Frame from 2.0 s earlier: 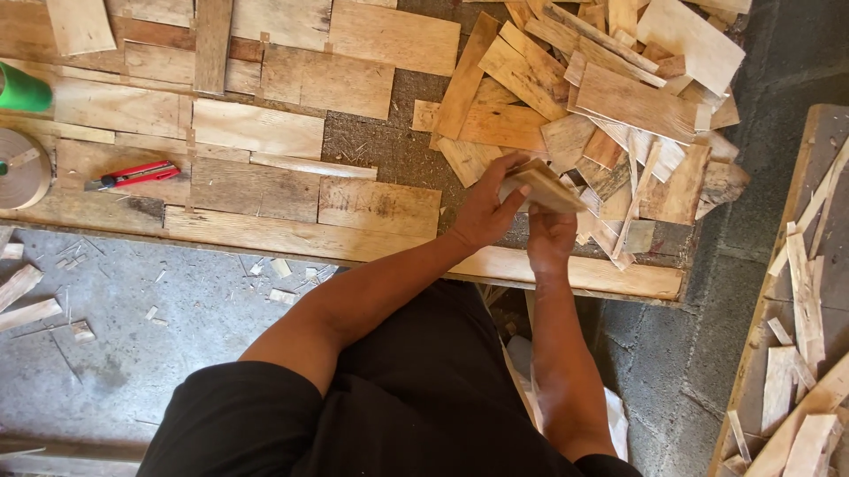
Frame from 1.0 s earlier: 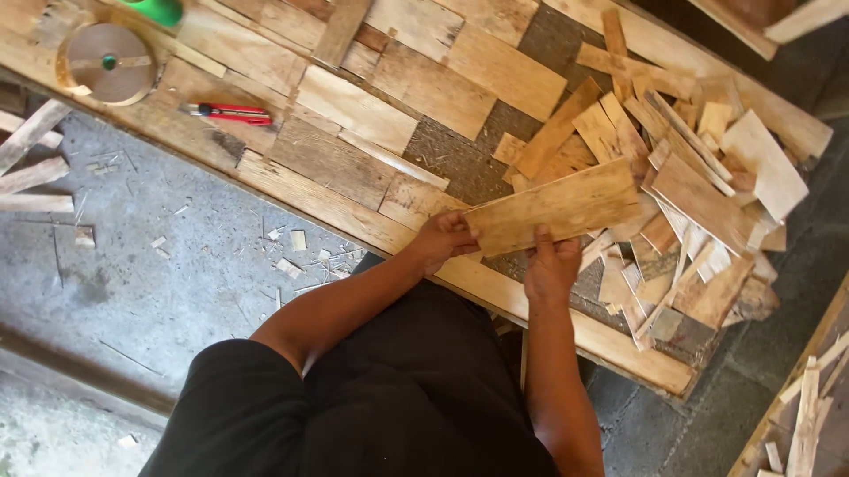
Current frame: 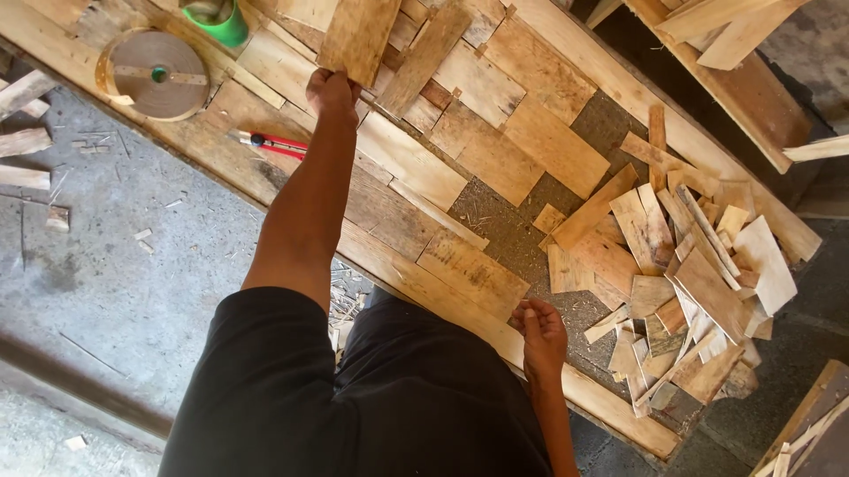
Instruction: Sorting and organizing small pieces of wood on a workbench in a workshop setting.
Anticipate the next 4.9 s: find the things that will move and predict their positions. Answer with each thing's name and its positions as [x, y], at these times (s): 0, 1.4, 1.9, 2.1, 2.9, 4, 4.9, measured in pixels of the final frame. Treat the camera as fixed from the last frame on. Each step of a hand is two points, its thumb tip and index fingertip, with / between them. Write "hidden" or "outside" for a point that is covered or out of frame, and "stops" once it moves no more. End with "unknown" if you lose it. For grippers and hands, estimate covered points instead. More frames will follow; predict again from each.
stack of long tan veneer sheets: [361, 33] [374, 37] [405, 82] stops
long narrow orange-brown slat: [594, 205] [594, 205] [594, 205] [594, 205] [612, 222] [629, 212] [638, 213]
pinkish rectangular wood slat: [605, 261] [605, 261] [605, 261] [605, 261] [645, 354] [670, 379] [670, 379]
bunch of golden veneer pieces: hidden hidden hidden hidden [634, 292] [603, 274] [670, 285]
left hand: [341, 62]/[338, 63] [376, 86]/[392, 68] [468, 191]/[461, 175] [538, 262]/[535, 254] [576, 265]/[573, 251] [574, 209]/[575, 209] [608, 204]/[605, 219]
right hand: [529, 310]/[530, 302] [534, 320]/[534, 312] [609, 316]/[624, 297] [622, 300]/[644, 266] [631, 359]/[639, 320] [612, 309]/[627, 273] [654, 311]/[662, 299]

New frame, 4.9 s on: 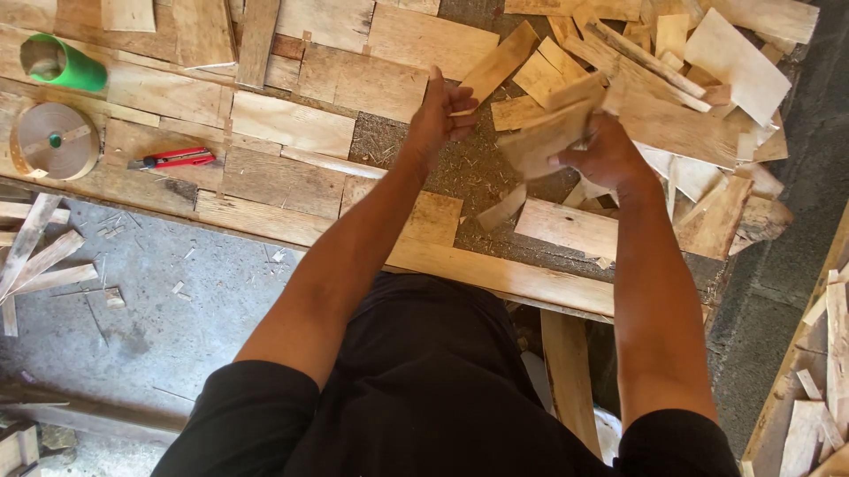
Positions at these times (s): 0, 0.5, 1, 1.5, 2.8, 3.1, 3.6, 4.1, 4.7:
bunch of golden veneer pieces: [550, 133] [535, 144] [497, 116] [447, 117] [457, 164] [472, 156] [483, 178] [463, 173] [434, 144]
left hand: [436, 71]/[469, 94] [517, 157]/[519, 133] [499, 120]/[490, 127] [472, 127]/[470, 123] [456, 155]/[470, 162] [425, 155]/[454, 152] [259, 110]/[256, 106] [253, 51]/[249, 34] [269, 43]/[266, 27]
right hand: [555, 169]/[563, 154] [515, 161]/[524, 135] [520, 163]/[538, 136] [463, 199]/[463, 177] [488, 201]/[473, 191] [471, 202]/[467, 191] [481, 221]/[478, 214] [465, 215]/[465, 212] [440, 185]/[442, 182]

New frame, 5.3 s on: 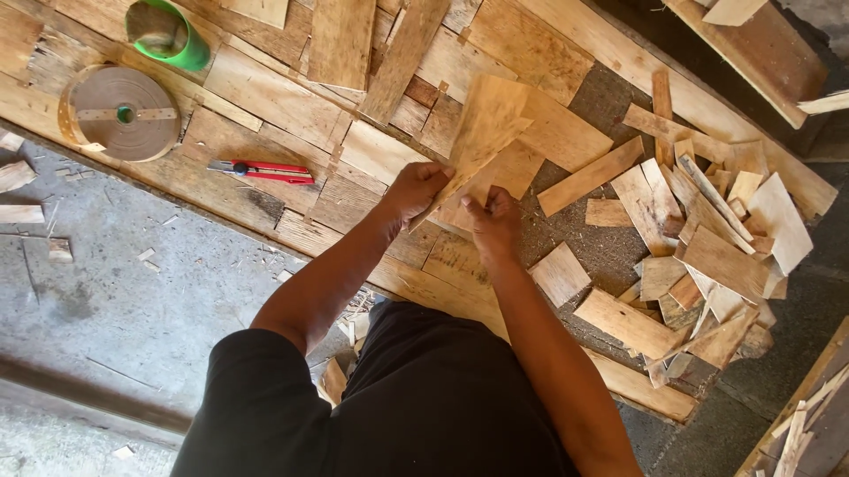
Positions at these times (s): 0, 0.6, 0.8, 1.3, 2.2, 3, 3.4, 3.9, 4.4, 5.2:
pinkish rectangular wood slat: [626, 325] [626, 325] [626, 325] [626, 325] [626, 325] [628, 323] [644, 325] [589, 293] [559, 277] [679, 271]
small pale square wood piece: [560, 274] [560, 274] [560, 274] [560, 274] [560, 274] [576, 281] [600, 299] [654, 328] stops
bunch of golden veneer pieces: [478, 143] [439, 105] [418, 62] [422, 53] [425, 60] [471, 99] stops
wide brown veneer board: [724, 264] [724, 264] [724, 264] [724, 264] [724, 264] [724, 264] [724, 264] [724, 264] [724, 262] [703, 277]
left hand: [452, 171]/[459, 182] [410, 113]/[417, 122] [395, 59]/[400, 71] [405, 54]/[402, 61] [388, 42]/[386, 34] [549, 279]/[548, 259] [561, 281]/[558, 254] [583, 264]/[585, 262] [549, 246]/[549, 249] [673, 284]/[680, 252]
right hand: [464, 197]/[473, 197] [472, 212]/[474, 198] [484, 236]/[483, 225] [501, 266]/[499, 256] [520, 283]/[518, 273] [613, 319]/[622, 296] [621, 338]/[669, 317] [650, 284]/[683, 262] [687, 258]/[710, 228] [717, 289]/[761, 261]

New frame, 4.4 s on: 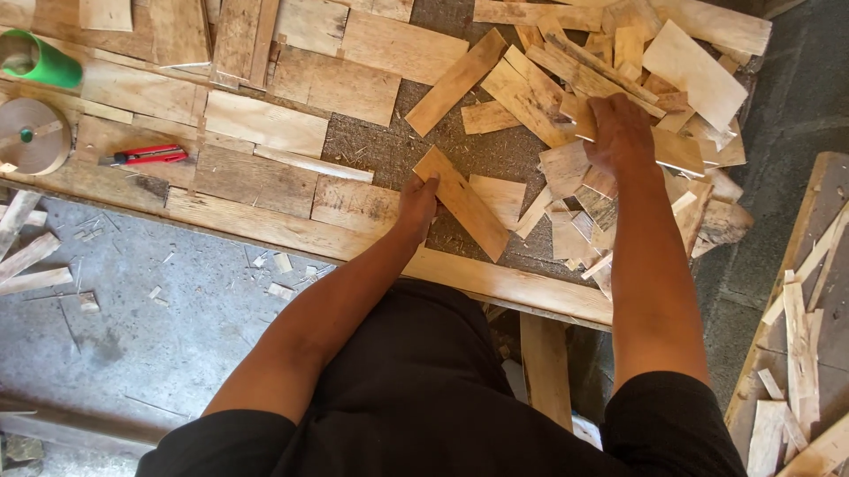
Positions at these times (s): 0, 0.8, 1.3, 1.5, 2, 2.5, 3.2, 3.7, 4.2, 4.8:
pinkish rectangular wood slat: [460, 203] [490, 129] [504, 140] [507, 143] [458, 153] [413, 162] hidden hidden hidden hidden
wide brown veneer board: [639, 135] [550, 137] [520, 139] [518, 143] [465, 124] [428, 166] [449, 150] [470, 156] [568, 170] [479, 130]
left hand: [437, 173]/[444, 178] [490, 145]/[487, 110] [492, 159]/[501, 130] [514, 186]/[505, 134] [442, 113]/[449, 112] [433, 120]/[427, 105] [418, 137]/[427, 145] [412, 139]/[415, 149] [446, 151]/[448, 157] [449, 168]/[446, 144]
right hand: [586, 141]/[591, 99] [530, 133]/[579, 90] [470, 158]/[523, 107] [470, 163]/[515, 111] [459, 198]/[516, 122] [427, 221]/[445, 167] [460, 183]/[485, 145] [485, 188]/[481, 183] [581, 204]/[587, 204] [488, 177]/[509, 149]

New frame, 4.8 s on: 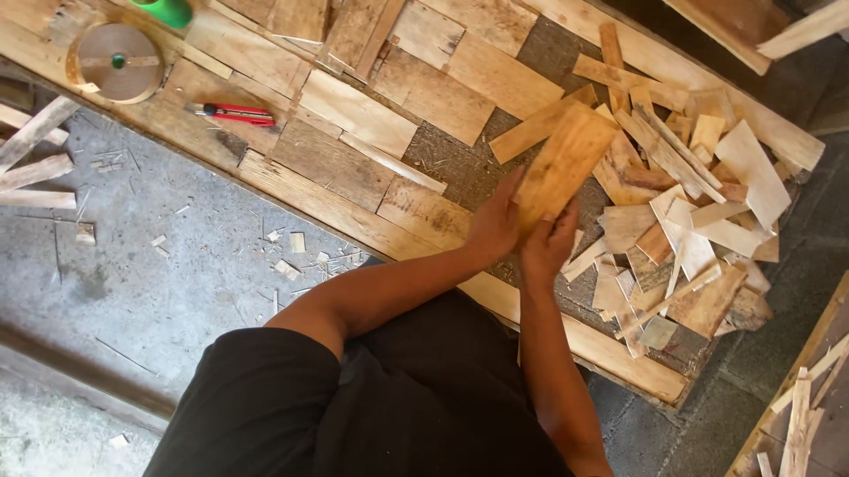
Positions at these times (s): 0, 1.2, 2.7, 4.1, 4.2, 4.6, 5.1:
long narrow orange-brown slat: [537, 127] [537, 127] [537, 127] [537, 127] [537, 127] [552, 115] [555, 116]
wide brown veneer board: [562, 168] [420, 134] [365, 13] stops
dark-stained yellow veneer board: [621, 170] [621, 170] [621, 170] [618, 164] [586, 178] [605, 226] [599, 245]
left hand: [519, 196]/[520, 173] [402, 179]/[403, 151] [394, 162]/[390, 145] [517, 208]/[521, 203] [524, 214]/[531, 202] [514, 167]/[515, 155] [522, 169]/[524, 147]
right hand: [550, 213]/[576, 192] [430, 181]/[440, 162] [575, 218]/[596, 196] [611, 198]/[607, 196] [583, 208]/[577, 206] [604, 254]/[604, 244] [598, 273]/[596, 267]

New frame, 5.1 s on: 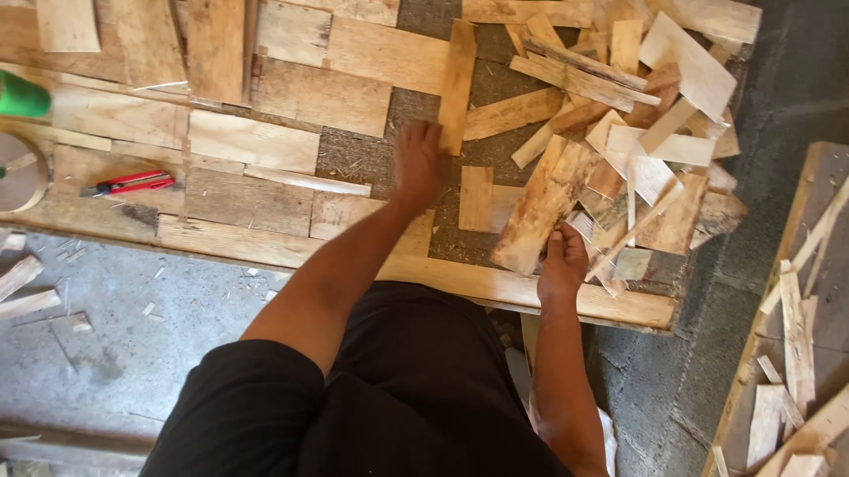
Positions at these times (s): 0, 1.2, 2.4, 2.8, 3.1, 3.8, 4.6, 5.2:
small tan rectangular wood piece: [475, 199] [475, 199] [481, 219] [524, 235] [543, 258] stops
dark-stained yellow veneer board: [544, 205] [203, 39] [219, 61] stops
gray-tan veneer board: [569, 168] [569, 168] [569, 168] [571, 168] [539, 198] [488, 201] [477, 204] [484, 188]
long thin pale wood strip: [634, 231] [634, 231] [634, 231] [634, 231] [634, 231] [665, 238] [660, 235] [705, 231]
cream rectangular veneer piece: [631, 156] [631, 156] [631, 156] [631, 156] [631, 156] [631, 156] [637, 184] [752, 252]
left hand: [445, 151]/[439, 128] [206, 57]/[206, 52] [471, 218]/[452, 187] [495, 221]/[480, 208] [498, 189]/[499, 198] [445, 208]/[452, 194] [439, 218]/[444, 207] [450, 224]/[448, 205]
right hand: [555, 231]/[552, 225] [460, 241]/[459, 233] [546, 216]/[579, 188] [561, 209]/[570, 180] [513, 244]/[512, 222] [599, 215]/[603, 210] [576, 214]/[590, 186] [660, 217]/[666, 213]

